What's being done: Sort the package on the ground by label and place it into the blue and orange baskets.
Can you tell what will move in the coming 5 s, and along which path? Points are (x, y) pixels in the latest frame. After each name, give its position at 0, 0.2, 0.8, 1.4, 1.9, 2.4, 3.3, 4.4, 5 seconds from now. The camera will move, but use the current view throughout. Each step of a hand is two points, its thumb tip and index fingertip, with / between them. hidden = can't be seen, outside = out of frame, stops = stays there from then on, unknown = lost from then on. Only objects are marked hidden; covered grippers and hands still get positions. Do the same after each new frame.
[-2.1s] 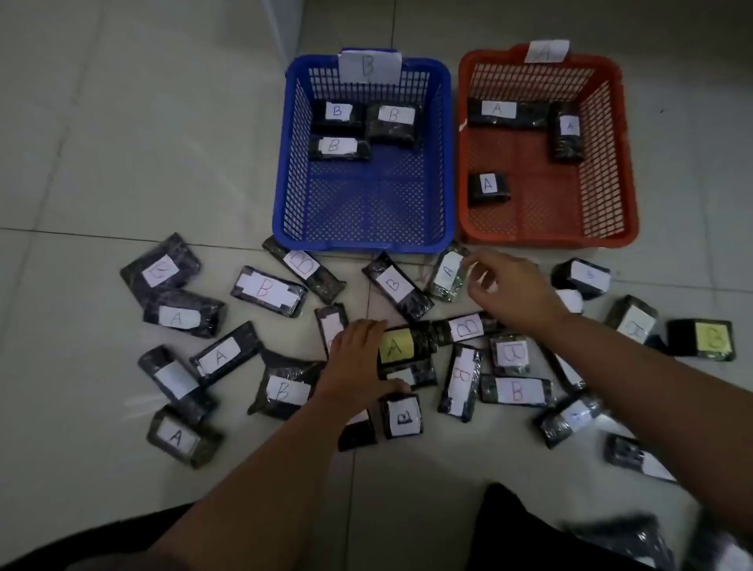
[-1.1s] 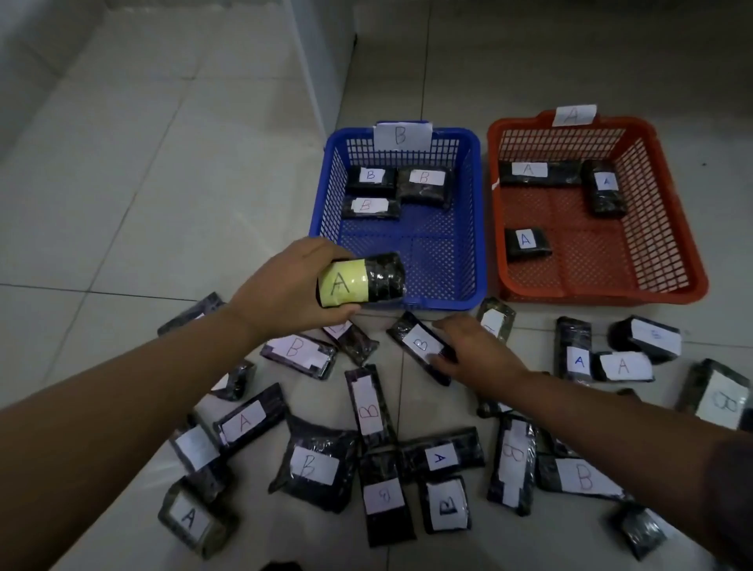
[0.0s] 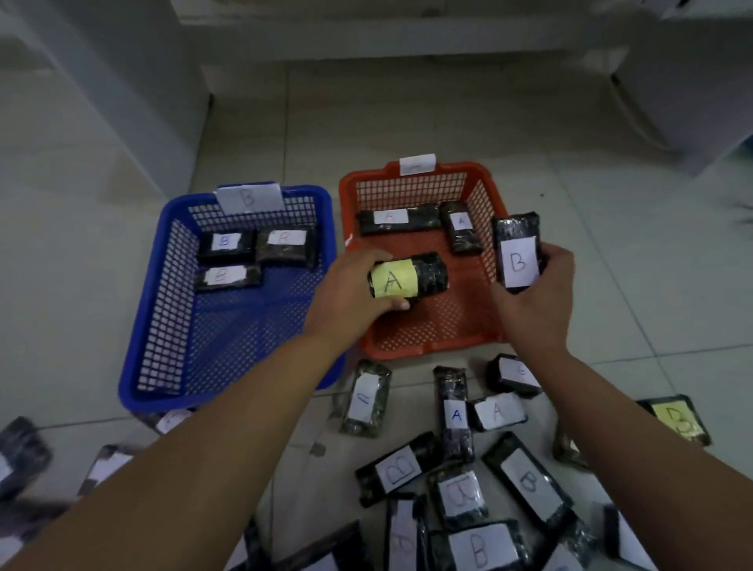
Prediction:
black package with yellow A label: (407, 278) (408, 279) (417, 290) (418, 329) stops
black package with dark B on white label: (518, 253) (503, 248) (471, 228) (474, 235) (280, 265) (206, 331) (220, 348) stops
black package with wide red B label: (108, 469) (108, 469) (108, 469) (108, 469) (108, 469) (108, 469) (108, 469) outside (248, 325)
long dark package with red B label: (172, 421) (172, 421) (172, 421) (172, 421) (172, 421) (172, 421) (172, 421) (138, 466) (364, 266)
left hand: (409, 306)/(393, 256) (408, 306)/(395, 260) (420, 318)/(403, 277) (413, 332)/(405, 301) (263, 239)/(256, 216) (212, 322)/(213, 306) (47, 425)/(47, 412) outside (243, 351)/(240, 299)
right hand: (490, 277)/(531, 248) (478, 275)/(515, 243) (453, 251)/(493, 222) (447, 259)/(493, 226) (281, 278)/(299, 241) (239, 383)/(251, 354) (207, 396)/(224, 386) (164, 501)/(151, 446) (360, 313)/(369, 281)

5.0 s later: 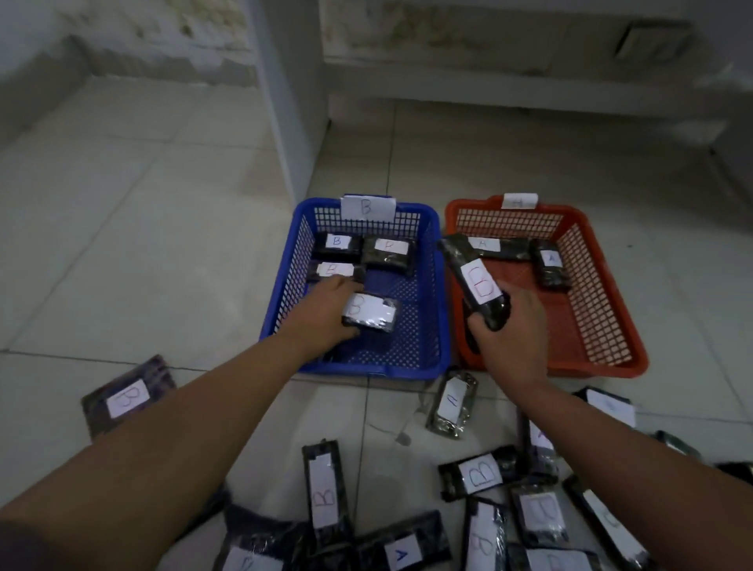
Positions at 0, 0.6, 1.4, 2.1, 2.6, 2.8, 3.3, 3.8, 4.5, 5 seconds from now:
black package with wide red B label: (369, 311) (387, 358) (383, 354) stops
long dark package with red B label: (475, 279) (427, 277) (381, 295) (396, 304) stops
flat wide package with B label: (127, 397) (127, 397) (127, 397) (135, 390) (115, 385) (91, 370) (210, 272) (361, 297) (363, 309) (370, 309)
shiny black package with A label: (139, 452) (139, 452) (139, 452) (139, 452) (133, 456) (138, 458) (312, 321) (499, 293) (523, 313) (557, 327)
left hand: (358, 333)/(363, 289) (386, 368)/(385, 338) (253, 316)/(266, 300) (153, 403)/(132, 367) (126, 373)/(112, 367) (91, 360)/(86, 352) (199, 265)/(186, 250) (351, 294)/(339, 273) (350, 312)/(346, 299) (362, 320)/(368, 302)
right hand: (476, 317)/(489, 291) (433, 305)/(442, 272) (366, 305)/(370, 292) (187, 417)/(179, 398) (137, 485)/(160, 417) (144, 490)/(159, 417) (326, 354)/(320, 292) (505, 324)/(511, 275) (534, 337)/(530, 298) (565, 339)/(567, 308)

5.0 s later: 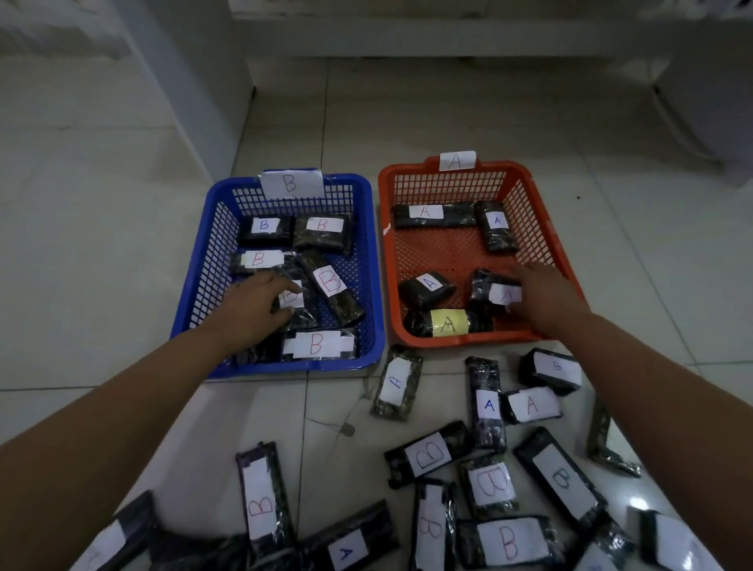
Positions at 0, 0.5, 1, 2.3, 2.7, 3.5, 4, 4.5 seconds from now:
long black package with red B label: (264, 498) (264, 498) (265, 516) (268, 318) (271, 276) (334, 278) (324, 279) (323, 279)
olive package with A label: (397, 383) (397, 383) (395, 384) (386, 321) (399, 266) (434, 238) (423, 254) (428, 255)
left hand: (290, 309)/(296, 289) (268, 426)/(291, 404) (241, 499)/(283, 481) (264, 338)/(238, 297) (264, 279)/(240, 259) (336, 264)/(337, 261) (298, 293)/(299, 246) (235, 315)/(246, 281)
right hand: (510, 304)/(510, 270) (361, 392)/(346, 375) (434, 420)/(404, 398) (365, 351)/(366, 287) (381, 295)/(393, 240) (430, 258)/(434, 216) (418, 258)/(430, 235) (311, 336)/(298, 310)

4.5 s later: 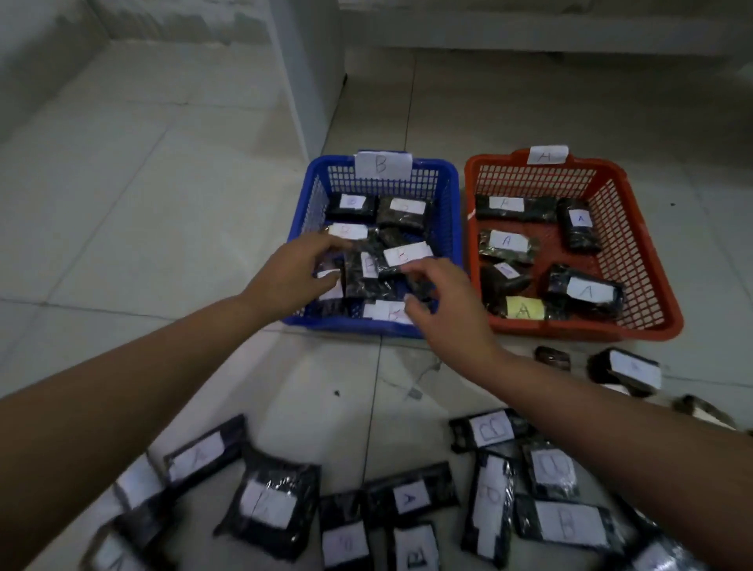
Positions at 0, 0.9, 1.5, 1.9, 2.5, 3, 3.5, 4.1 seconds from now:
flat black package with red A label: (205, 452) (224, 443) (210, 313) (296, 268) (325, 261) (505, 270) (572, 224) (529, 226)
bulky black pouch with B label: (269, 503) (262, 508) (278, 452) (424, 254) (405, 295) stops
left hand: (337, 272)/(349, 242) (210, 477)/(217, 423) (201, 342)/(198, 297) (293, 294)/(289, 252) (320, 290)/(311, 224) (501, 294)/(499, 194) (500, 298)/(478, 229) (495, 294)/(481, 229)
right hand: (407, 296)/(399, 271) (256, 499)/(258, 431) (280, 493)/(271, 412) (413, 289)/(437, 226) (407, 285)/(406, 233) (513, 299)/(510, 240) (585, 245)/(593, 203) (548, 238)/(547, 210)

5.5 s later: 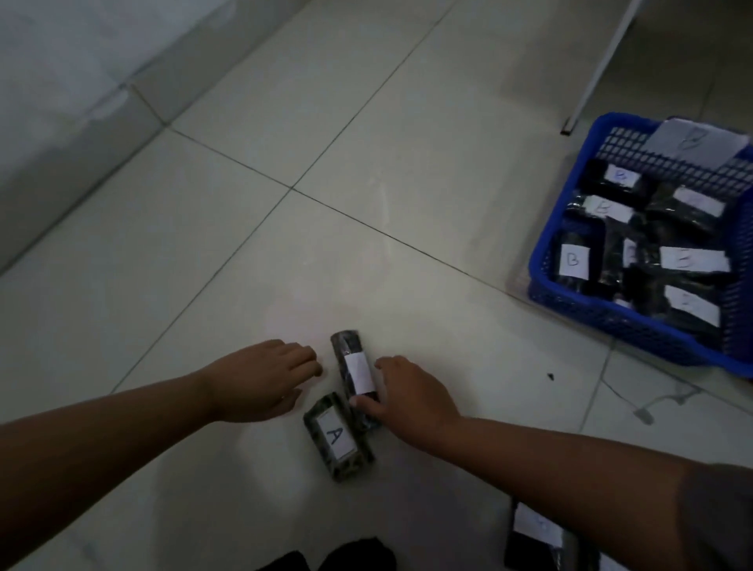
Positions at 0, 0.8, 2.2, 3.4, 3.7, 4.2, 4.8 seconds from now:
narrow black package with faint A label: (358, 376) (492, 337) outside outside stops
olive package with bold black A label: (338, 436) (355, 446) outside outside stops
left hand: (298, 392)/(312, 374) (321, 441)/(358, 414) outside outside outside outside outside
right hand: (352, 395)/(375, 368) (496, 380)/(512, 357) outside outside outside outside outside

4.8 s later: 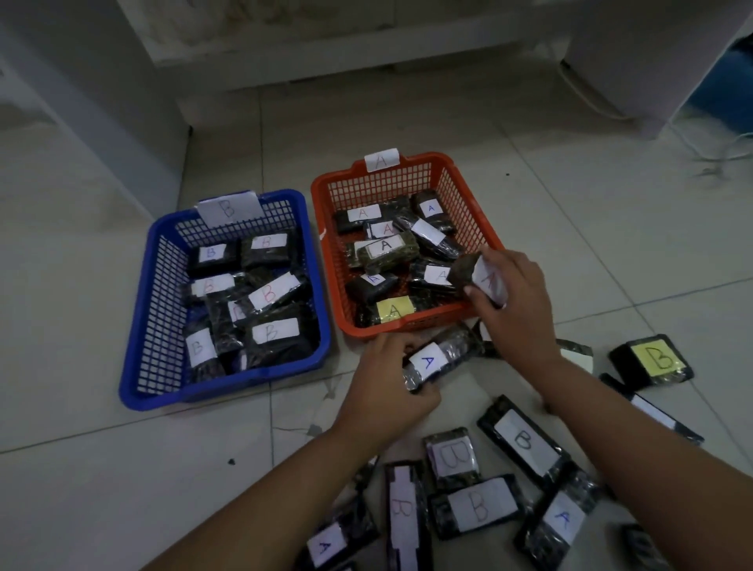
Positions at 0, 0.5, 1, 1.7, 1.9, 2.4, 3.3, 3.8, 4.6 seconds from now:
long black package with blue A label: (437, 357) (376, 259) (395, 266) (391, 271) stops
small package with large red A label: (481, 278) (454, 276) (454, 277) (454, 289) stops
black package with outlined B label: (374, 430) (374, 430) (374, 430) (369, 441) (369, 437) (350, 456) (142, 316) (159, 332) (175, 346)
small black package with blue B label: (485, 338) (485, 338) (485, 338) (491, 337) (475, 342) (417, 375) (220, 275) (177, 283) (182, 297)
left hand: (430, 384)/(424, 342) (383, 283)/(362, 258) (406, 287)/(381, 265) (366, 408)/(358, 382) (379, 434)/(349, 392) (343, 481)/(346, 440) (155, 326)/(146, 307) (162, 323)/(165, 295) (208, 311)/(222, 292)
right hand: (469, 289)/(485, 249) (448, 296)/(443, 270) (434, 294)/(439, 269) (493, 357)/(506, 316) (488, 366)/(490, 332) (429, 398)/(423, 348) (252, 293)/(248, 252) (220, 299)/(205, 277) (292, 290)/(277, 265)

